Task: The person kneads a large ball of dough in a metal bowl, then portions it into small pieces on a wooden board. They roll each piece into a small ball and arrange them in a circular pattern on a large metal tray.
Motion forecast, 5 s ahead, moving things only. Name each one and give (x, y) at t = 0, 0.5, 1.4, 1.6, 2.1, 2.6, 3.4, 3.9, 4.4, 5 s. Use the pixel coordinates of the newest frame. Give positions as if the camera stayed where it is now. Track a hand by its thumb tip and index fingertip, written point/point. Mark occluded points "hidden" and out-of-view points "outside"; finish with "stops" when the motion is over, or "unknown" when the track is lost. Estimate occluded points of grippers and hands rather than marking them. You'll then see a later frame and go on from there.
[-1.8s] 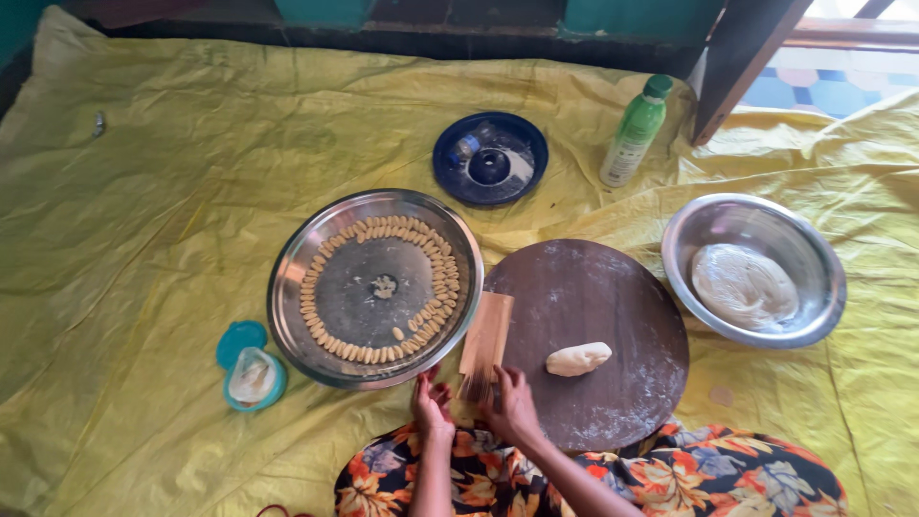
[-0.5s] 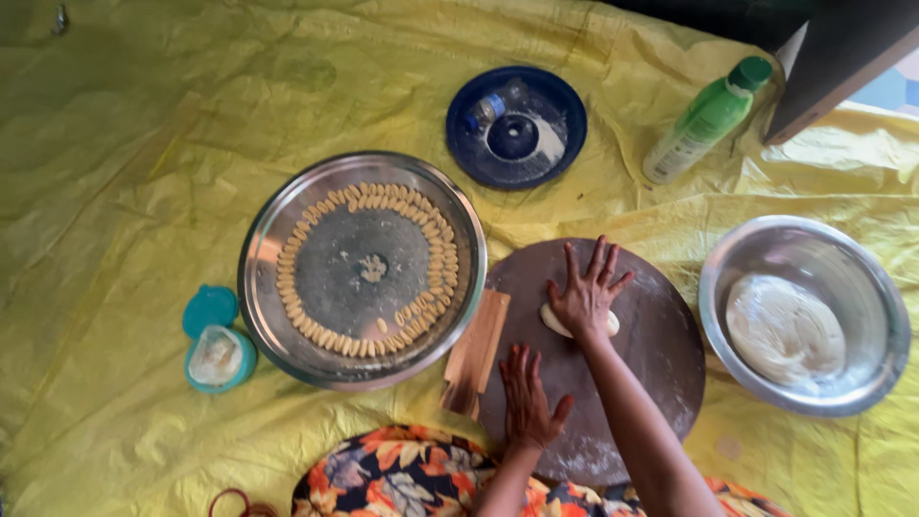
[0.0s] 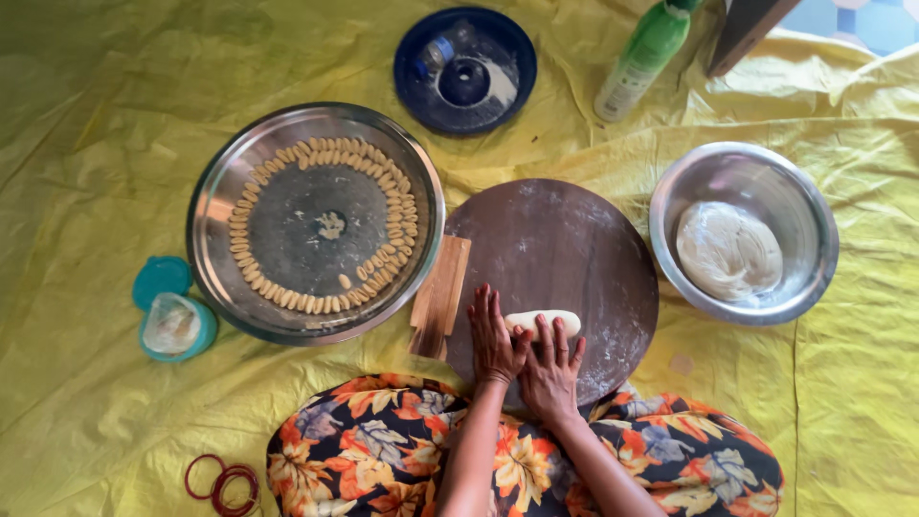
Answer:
log-shaped lump of dough: (543, 325) (532, 258) (537, 271) (539, 269) (550, 300) (522, 354) (510, 352) (518, 353) stops
left hand: (527, 328)/(490, 293) (538, 326)/(491, 283) (534, 356)/(489, 310) (537, 359)/(495, 313) (547, 383)/(522, 334) (559, 367)/(550, 338) (550, 338)/(540, 335) (542, 334)/(535, 328) (546, 348)/(547, 340) (550, 347)/(551, 342)
right hand: (522, 364)/(520, 328) (501, 231)/(531, 192) (516, 239)/(541, 199) (542, 297)/(566, 262) (555, 326)/(565, 304) (557, 357)/(556, 344) (555, 357)/(557, 347) (555, 373)/(554, 335) (561, 368)/(565, 359) (607, 346)/(603, 322)

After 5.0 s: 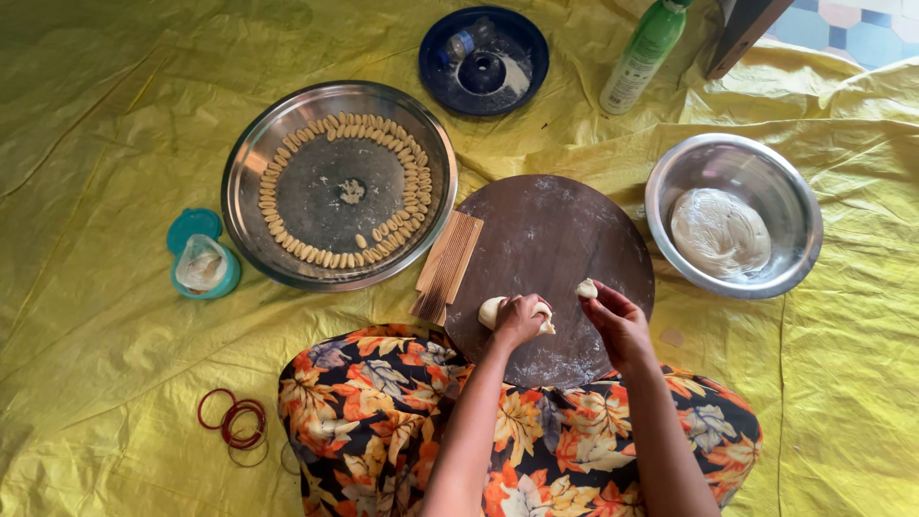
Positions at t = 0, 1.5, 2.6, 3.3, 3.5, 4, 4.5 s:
small dough ball: (586, 290) (549, 304) (571, 298) (585, 296) (615, 274) stops
left hand: (545, 313)/(546, 310) (551, 304)/(550, 305) (541, 295)/(545, 293) (530, 299)/(529, 280) (527, 293)/(528, 279) (542, 305)/(531, 284) (546, 314)/(542, 312)
right hand: (595, 301)/(593, 283) (552, 311)/(553, 298) (571, 316)/(559, 300) (576, 294)/(585, 293) (566, 309)/(573, 285) (540, 323)/(542, 312) (585, 292)/(581, 287)

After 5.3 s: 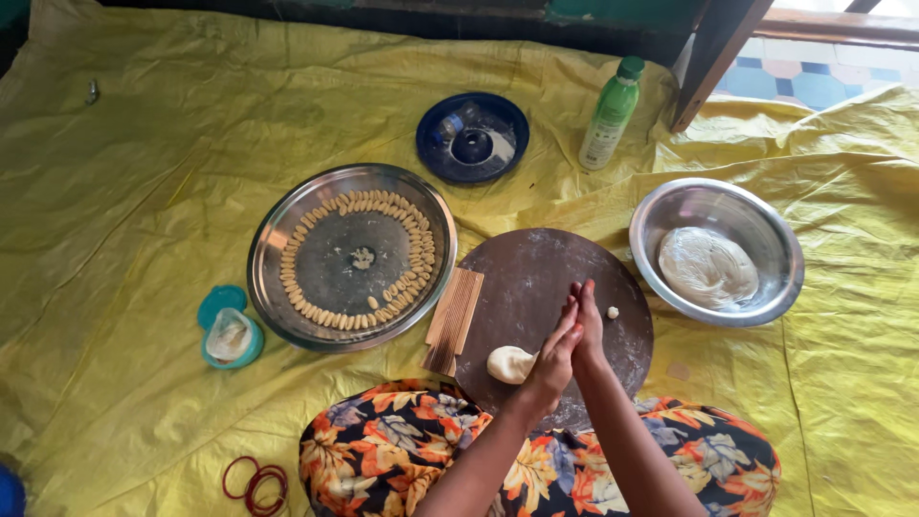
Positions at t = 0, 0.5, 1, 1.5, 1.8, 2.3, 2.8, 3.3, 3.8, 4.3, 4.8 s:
small dough ball: hidden hidden hidden hidden (546, 342) (546, 341) (536, 347) (527, 351) (525, 353) (520, 354) (513, 355)
left hand: (566, 330)/(567, 307) (586, 340)/(577, 303) (599, 350)/(595, 305) (593, 346)/(579, 297) (530, 304)/(508, 273) (532, 343)/(538, 335) (531, 346)/(534, 343) (528, 347)/(529, 343) (525, 352)/(530, 344) (524, 307)/(541, 293) (471, 302)/(489, 283)
right hand: (588, 285)/(564, 284) (603, 304)/(573, 292) (608, 302)/(558, 297) (570, 324)/(533, 316) (554, 343)/(541, 323) (549, 341)/(547, 332) (536, 343)/(534, 335) (547, 348)/(543, 345) (546, 368)/(564, 367) (529, 361)/(541, 321) (522, 369)/(514, 343)

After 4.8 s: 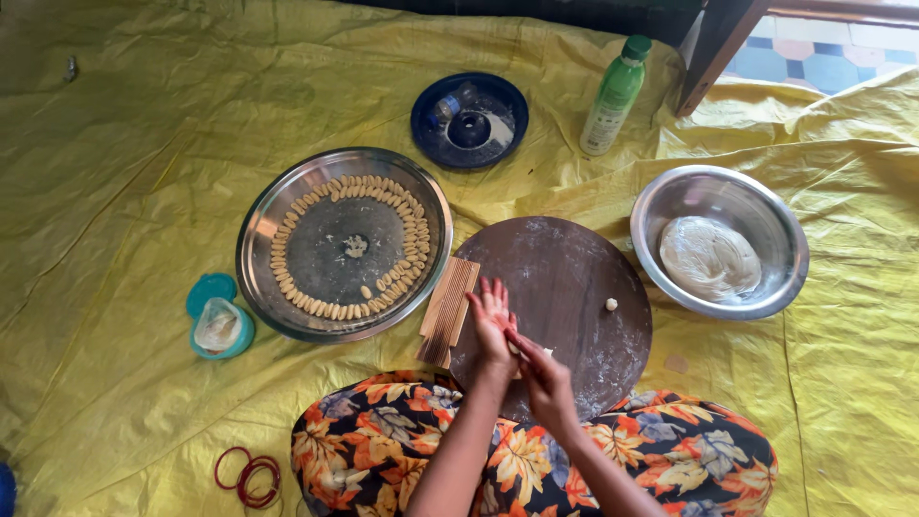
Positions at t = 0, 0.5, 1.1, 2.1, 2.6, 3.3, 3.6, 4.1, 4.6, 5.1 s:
small dough ball: (610, 303) (610, 303) (610, 303) (610, 303) (610, 303) (607, 300) (561, 326) (551, 335) (550, 339) (521, 327)
small dough ball: (513, 346) (541, 326) (546, 338) hidden hidden (574, 297) stops
left hand: (469, 293)/(488, 273) (534, 320)/(541, 321) (538, 335)/(541, 333) (518, 306)/(527, 293) (498, 298)/(503, 282) (475, 318)/(485, 311) (544, 326)/(550, 329) (545, 333)/(550, 331) (546, 341)/(547, 338) (525, 318)/(531, 316)
right hand: (521, 362)/(512, 335) (546, 336)/(540, 315) (551, 342)/(546, 340) (527, 359)/(530, 325) (538, 354)/(528, 327) (612, 312)/(600, 293) (565, 334)/(564, 319) (555, 342)/(550, 332) (555, 346)/(552, 336) (565, 335)/(566, 332)

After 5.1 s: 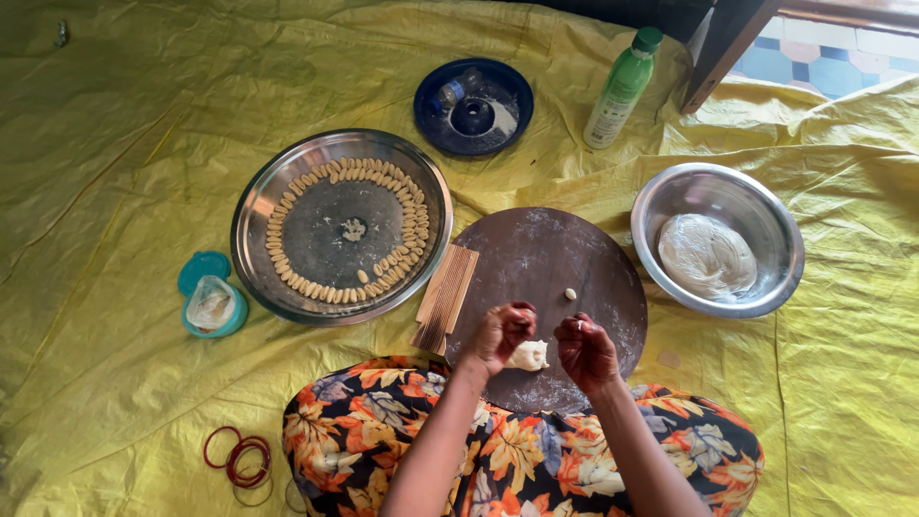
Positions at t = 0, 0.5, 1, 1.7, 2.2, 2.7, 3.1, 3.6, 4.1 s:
log-shaped lump of dough: (520, 355) (520, 355) (520, 355) (520, 355) (520, 355) (522, 350) (523, 344) (562, 360) (574, 346)
small dough ball: (520, 320) (525, 336) hidden hidden hidden (597, 311) (591, 311) hidden hidden
left hand: (524, 311)/(529, 310) (535, 322)/(541, 315) (537, 273)/(539, 247) (616, 359)/(611, 304) (595, 369)/(588, 312) (536, 386)/(522, 325) (512, 344)/(523, 327) (570, 324)/(579, 341) (588, 338)/(586, 341)
right hand: (562, 331)/(563, 328) (550, 340)/(562, 334) (557, 343)/(542, 303) (626, 292)/(576, 269) (586, 320)/(548, 309) (594, 308)/(592, 301) (541, 365)/(535, 319) (582, 311)/(559, 294) (599, 258)/(582, 255)

